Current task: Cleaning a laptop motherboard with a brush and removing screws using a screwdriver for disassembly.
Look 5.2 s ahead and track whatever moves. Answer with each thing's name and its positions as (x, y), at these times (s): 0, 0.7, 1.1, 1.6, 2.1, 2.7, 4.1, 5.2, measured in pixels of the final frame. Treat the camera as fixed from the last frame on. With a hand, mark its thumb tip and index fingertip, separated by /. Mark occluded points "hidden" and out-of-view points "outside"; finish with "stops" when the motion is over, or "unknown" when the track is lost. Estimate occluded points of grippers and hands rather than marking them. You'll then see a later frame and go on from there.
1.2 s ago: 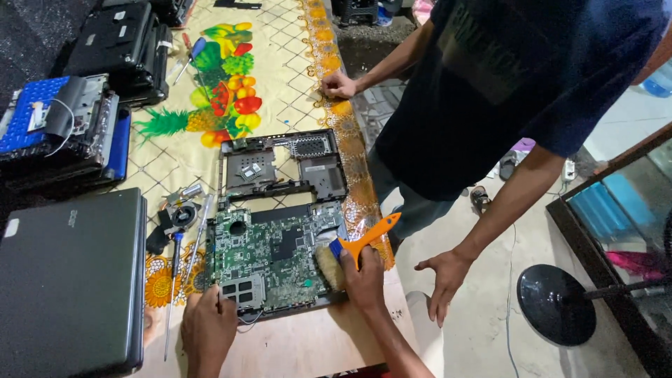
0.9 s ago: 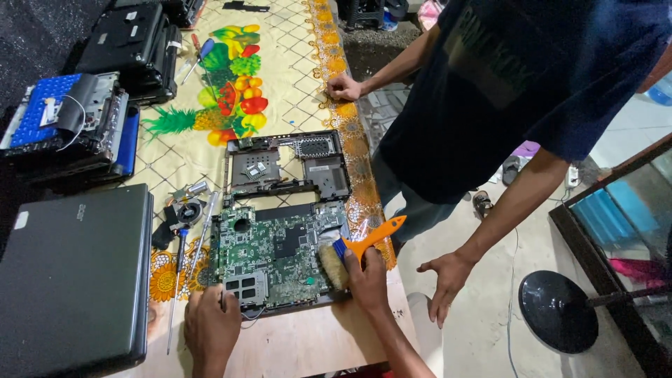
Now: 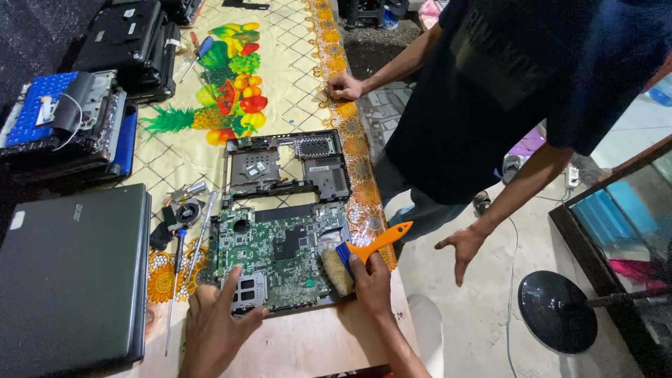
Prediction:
left hand: (267, 309)/(235, 268) (255, 313)/(253, 275) (254, 310)/(252, 276) (253, 312)/(253, 274) (251, 310)/(248, 277) (252, 309)/(248, 275) (252, 312)/(248, 272) (266, 316)/(252, 270)
right hand: (353, 255)/(361, 267) (355, 256)/(353, 254) (356, 257)/(353, 248) (353, 260)/(353, 262) (353, 257)/(351, 252) (355, 258)/(352, 253) stops

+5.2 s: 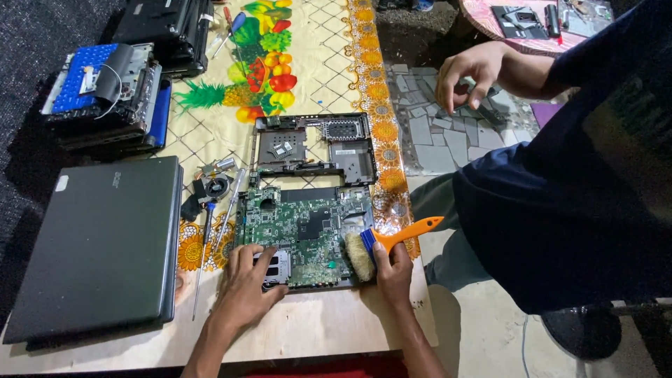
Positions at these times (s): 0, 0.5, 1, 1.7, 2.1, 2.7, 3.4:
orange-handled paintbrush: (383, 240) (383, 241) (383, 239) (384, 239) (385, 239) (384, 243) (400, 239)
right hand: (377, 246)/(378, 242) (377, 243)/(374, 234) (362, 239)/(361, 234) (377, 243)/(376, 236) (379, 244)/(377, 240) (377, 245)/(373, 236) (388, 238)/(390, 235)

